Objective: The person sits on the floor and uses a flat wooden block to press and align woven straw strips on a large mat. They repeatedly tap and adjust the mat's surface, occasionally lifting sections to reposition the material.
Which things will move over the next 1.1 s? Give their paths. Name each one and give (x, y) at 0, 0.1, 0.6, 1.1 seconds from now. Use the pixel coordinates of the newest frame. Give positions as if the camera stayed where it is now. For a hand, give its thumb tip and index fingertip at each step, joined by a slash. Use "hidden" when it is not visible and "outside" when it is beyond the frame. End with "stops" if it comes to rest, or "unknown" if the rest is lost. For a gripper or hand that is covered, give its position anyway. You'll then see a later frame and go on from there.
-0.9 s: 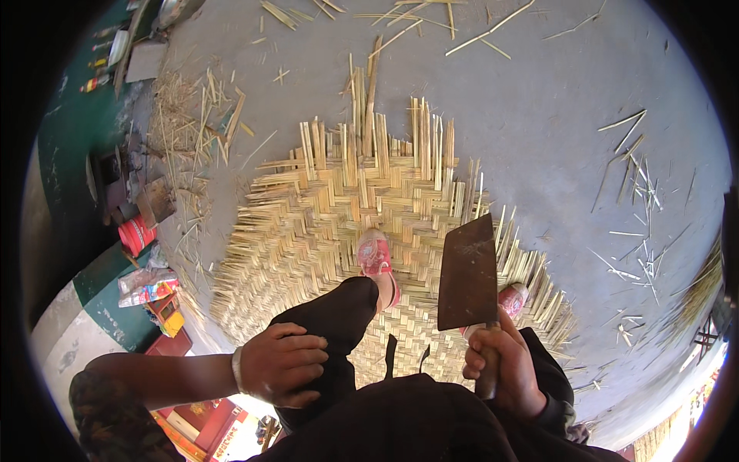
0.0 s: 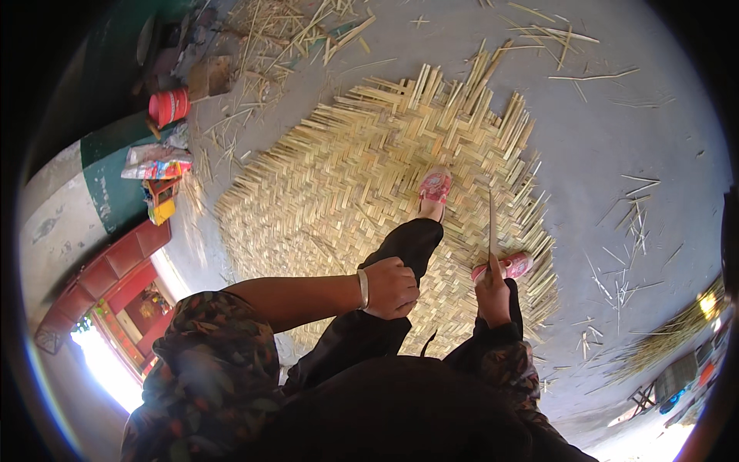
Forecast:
metal cleaver: (492, 229) (508, 259) (541, 309) (532, 302)
left hand: (412, 303)/(404, 298) (411, 302)/(403, 298) (417, 301)/(407, 297) (431, 294)/(423, 290)
right hand: (482, 284)/(491, 258) (494, 318)/(501, 289) (500, 367)/(522, 344) (500, 363)/(514, 333)

